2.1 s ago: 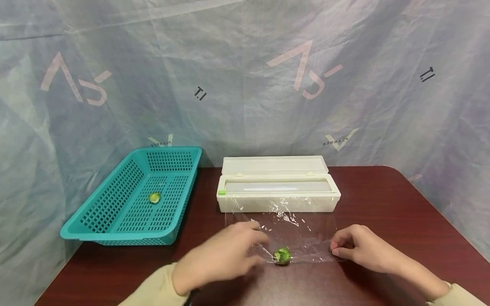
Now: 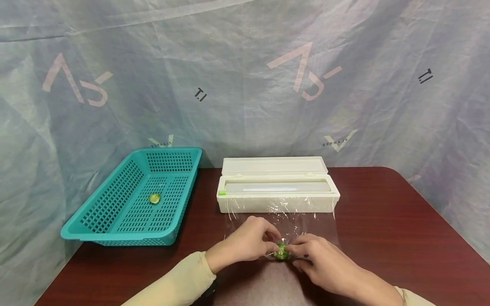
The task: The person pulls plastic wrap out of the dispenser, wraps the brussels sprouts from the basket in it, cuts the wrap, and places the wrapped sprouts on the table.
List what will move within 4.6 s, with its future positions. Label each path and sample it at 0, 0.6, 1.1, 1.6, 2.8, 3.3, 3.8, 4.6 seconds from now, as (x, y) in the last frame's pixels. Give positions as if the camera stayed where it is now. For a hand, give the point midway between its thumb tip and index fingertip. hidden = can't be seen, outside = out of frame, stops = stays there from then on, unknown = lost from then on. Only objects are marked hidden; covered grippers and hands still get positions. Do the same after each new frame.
brussels sprout: (282, 252) (282, 252) (282, 252) (283, 251) (282, 245) (282, 243) (281, 242) (280, 240)
sheet of clear plastic wrap: (282, 231) (281, 230) (282, 229) (281, 228) (281, 224) stops
left hand: (280, 245) (278, 261) (281, 259) (280, 256) (279, 248) (280, 244) (281, 243) (279, 240)
right hand: (289, 259) (289, 255) (289, 254) (289, 253) (284, 247) (283, 245) (282, 243) (283, 240)

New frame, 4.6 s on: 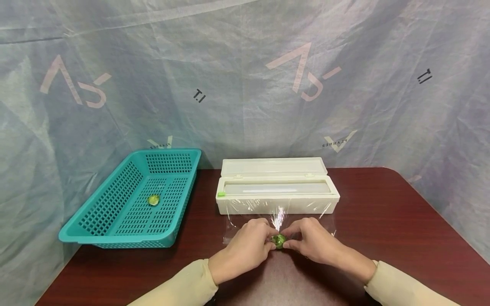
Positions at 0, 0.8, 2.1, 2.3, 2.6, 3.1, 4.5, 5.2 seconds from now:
brussels sprout: (279, 241) (280, 239) (278, 233) (278, 232) (278, 230) (278, 229) (276, 224) (276, 222)
sheet of clear plastic wrap: (279, 223) (280, 221) (279, 218) (279, 217) (279, 217) (279, 215) stops
left hand: (279, 242) (279, 242) (279, 234) (279, 235) (280, 234) (279, 229) (276, 228) (274, 225)
right hand: (283, 241) (281, 240) (279, 237) (279, 236) (279, 235) (278, 233) (278, 224) (277, 224)

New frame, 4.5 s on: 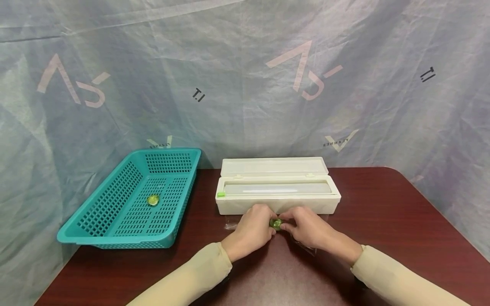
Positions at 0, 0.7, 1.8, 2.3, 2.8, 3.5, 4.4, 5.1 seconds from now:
left hand: (276, 228) (274, 225) (274, 225) (273, 223) (258, 209) (225, 195) stops
right hand: (279, 225) (277, 224) (278, 225) (278, 226) (280, 219) (246, 201) (222, 194) (222, 196)

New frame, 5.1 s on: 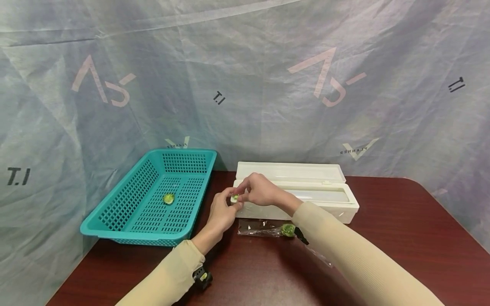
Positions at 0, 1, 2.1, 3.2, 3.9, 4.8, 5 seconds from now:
green slide cutter of the dispenser: (236, 198) (238, 198) (263, 199) (306, 200) (341, 203) (351, 203) (352, 201)
right hand: (236, 199) (240, 199) (264, 199) (307, 201) (342, 203) (353, 203) (354, 201)

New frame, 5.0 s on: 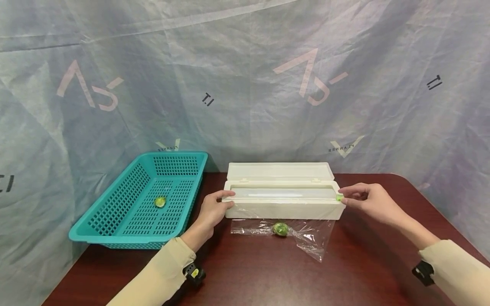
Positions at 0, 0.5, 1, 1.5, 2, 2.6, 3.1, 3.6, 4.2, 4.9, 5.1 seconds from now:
left hand: (234, 199) (223, 203) (236, 211) (241, 210) (236, 211) (242, 210) (240, 219) (242, 230) (240, 235) (239, 211) (243, 215)
right hand: (342, 197) (350, 205) (337, 211) (333, 212) (333, 216) (330, 230) (332, 224) (323, 233) (324, 245) (331, 236) (334, 239)

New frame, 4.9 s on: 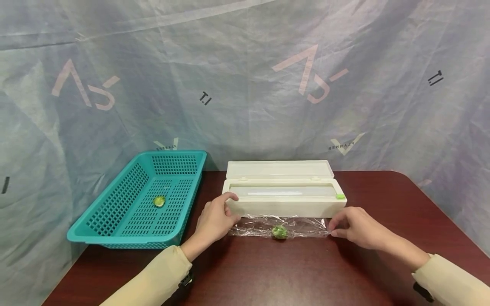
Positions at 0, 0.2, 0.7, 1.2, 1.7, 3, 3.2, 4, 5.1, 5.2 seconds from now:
left hand: (239, 210) (243, 214) (246, 210) (246, 208) (245, 207) (242, 211) (242, 216) (245, 235) (274, 233) (274, 233)
right hand: (331, 234) (334, 237) (306, 232) (307, 223) (311, 215) (328, 219) (329, 223) (330, 236) (289, 236) (290, 235)

